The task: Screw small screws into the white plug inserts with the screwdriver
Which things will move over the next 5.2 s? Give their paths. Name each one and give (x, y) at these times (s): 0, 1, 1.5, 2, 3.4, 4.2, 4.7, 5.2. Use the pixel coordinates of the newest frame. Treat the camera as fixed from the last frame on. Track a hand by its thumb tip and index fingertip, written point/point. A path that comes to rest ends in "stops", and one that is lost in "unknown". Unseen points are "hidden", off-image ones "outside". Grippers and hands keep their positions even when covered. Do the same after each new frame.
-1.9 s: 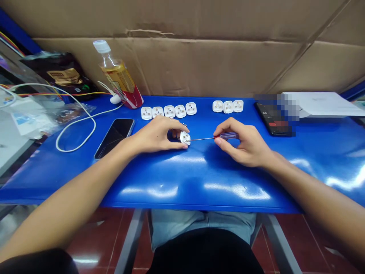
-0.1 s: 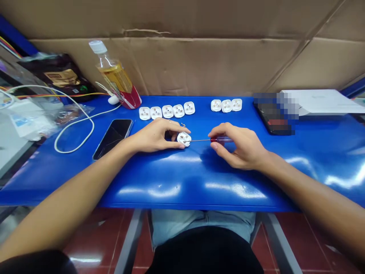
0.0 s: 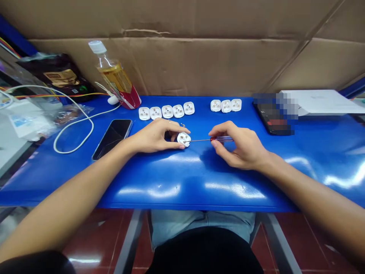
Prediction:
left hand: (187, 148)/(192, 135) (188, 149)/(194, 136) (189, 149)/(194, 136) (190, 148)/(194, 136) (190, 150)/(194, 138) (191, 150)/(194, 139) (191, 151)/(193, 142) (190, 152)/(193, 142)
right hand: (213, 144)/(211, 139) (216, 142)/(217, 133) (217, 138)/(219, 131) (217, 137)/(218, 131) (215, 137)/(215, 128) (214, 137)/(215, 125) (213, 135)/(217, 132) (211, 138)/(215, 134)

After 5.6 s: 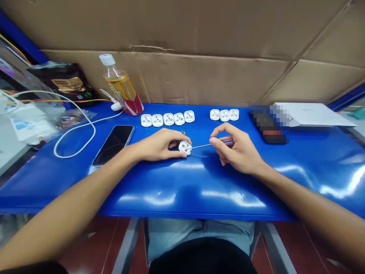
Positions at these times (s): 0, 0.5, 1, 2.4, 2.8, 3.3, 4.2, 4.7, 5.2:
screwdriver with red and purple handle: (213, 144) (206, 141) (207, 141) (216, 138) (210, 141) stops
white plug insert: (185, 148) (174, 144) (178, 145) (182, 145) (180, 143) stops
left hand: (188, 157)/(191, 148) (176, 152)/(182, 139) (179, 152)/(183, 141) (187, 140)/(190, 141) (184, 152)/(187, 132) (184, 149)/(182, 142) (183, 150)/(184, 140) (183, 150)/(186, 139) (182, 150)/(187, 139)
right hand: (210, 140)/(214, 140) (206, 144)/(205, 142) (207, 144)/(205, 141) (216, 140)/(216, 141) (212, 144)/(211, 143) (210, 146)/(208, 145) (210, 147)/(208, 146) (211, 146)/(208, 146) (210, 147)/(211, 143)

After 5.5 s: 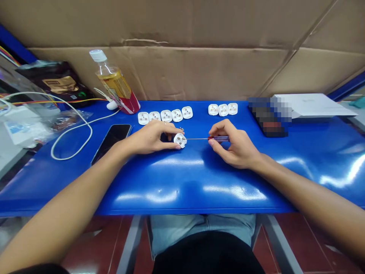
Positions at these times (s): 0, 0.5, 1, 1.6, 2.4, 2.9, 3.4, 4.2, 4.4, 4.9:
white plug insert: (180, 140) (181, 140) (182, 141) (185, 144) stops
left hand: (182, 148)/(184, 140) (183, 148)/(184, 141) (186, 150)/(186, 142) (188, 153)/(189, 145) (189, 155)/(190, 147) (189, 155)/(191, 145) stops
right hand: (210, 142)/(212, 136) (210, 142)/(212, 137) (212, 139)/(214, 133) (215, 136)/(221, 130) (216, 138)/(219, 131) (215, 140)/(218, 133) (215, 142)/(216, 132) (215, 141)/(216, 133) (215, 141)/(217, 132) (213, 142)/(217, 130)

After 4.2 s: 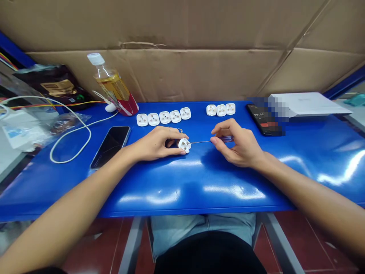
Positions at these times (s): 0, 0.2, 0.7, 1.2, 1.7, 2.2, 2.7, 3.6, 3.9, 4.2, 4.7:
screwdriver with red and purple handle: (213, 141) (213, 139) (213, 140) (212, 142) (211, 140) (221, 135) (212, 150) (212, 156) (213, 153) (214, 140) (204, 130)
white plug insert: (184, 145) (185, 145) (185, 145) (185, 145) (184, 145) (181, 144) (189, 115) (194, 113) stops
white plug insert: (211, 110) (211, 110) (211, 110) (211, 110) (211, 110) (211, 110) (211, 110) (211, 111) (210, 107) (186, 127) (176, 147)
left hand: (187, 154)/(190, 143) (188, 155)/(190, 144) (188, 154)/(190, 144) (188, 154)/(190, 145) (189, 154)/(186, 150) (184, 148)/(183, 134) (194, 116)/(193, 114) (211, 108)/(212, 104) (213, 106)/(212, 106) (190, 124)/(187, 124) (178, 142)/(178, 141)
right hand: (213, 142)/(214, 134) (214, 141)/(215, 132) (212, 142)/(215, 131) (209, 144)/(212, 136) (205, 142)/(215, 141) (216, 133)/(223, 136) (209, 150)/(215, 151) (209, 159)/(211, 160) (209, 157)/(211, 157) (210, 141)/(212, 142) (204, 134)/(202, 131)

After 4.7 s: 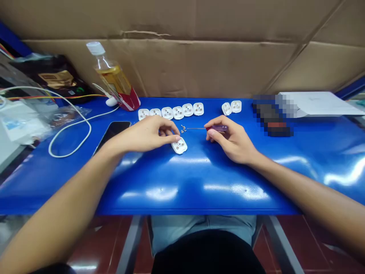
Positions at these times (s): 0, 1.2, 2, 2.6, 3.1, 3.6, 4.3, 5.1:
screwdriver with red and purple handle: (209, 129) (212, 130) (211, 135) (216, 137) (217, 135) (214, 138) (209, 147) (208, 147)
left hand: (181, 140)/(180, 139) (187, 130)/(187, 129) (186, 132)/(186, 129) (190, 141)/(188, 133) (187, 137)/(190, 131) (187, 139)/(190, 137) (177, 156)/(185, 140) (176, 156)/(185, 142)
right hand: (208, 132)/(206, 129) (215, 136)/(211, 130) (213, 142)/(210, 138) (219, 145)/(216, 142) (220, 143)/(219, 139) (218, 144)/(215, 142) (214, 152)/(209, 151) (212, 153)/(207, 153)

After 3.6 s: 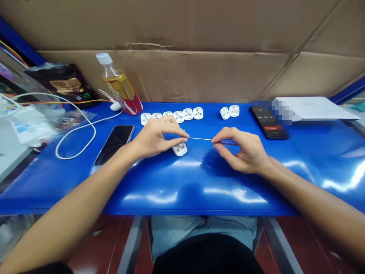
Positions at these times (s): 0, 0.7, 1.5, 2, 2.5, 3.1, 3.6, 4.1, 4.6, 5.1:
screwdriver with red and purple handle: (213, 140) (208, 149) (207, 149) (208, 147) (209, 147) (209, 148) (211, 147) (214, 146) stops
left hand: (188, 141)/(191, 139) (178, 158)/(186, 142) (177, 157)/(186, 144) (181, 156)/(187, 144) (184, 158)/(187, 147) (185, 158)/(189, 147) (186, 159)/(190, 150) (188, 159)/(192, 151) (188, 159)/(193, 149) (190, 160)/(194, 148)
right hand: (217, 146)/(213, 144) (213, 154)/(208, 152) (211, 155)/(207, 154) (212, 153)/(208, 151) (210, 151)/(208, 149) (209, 151)/(209, 149) (212, 149)/(211, 145) (215, 144)/(217, 137) (214, 146)/(214, 136) (216, 147)/(218, 141)

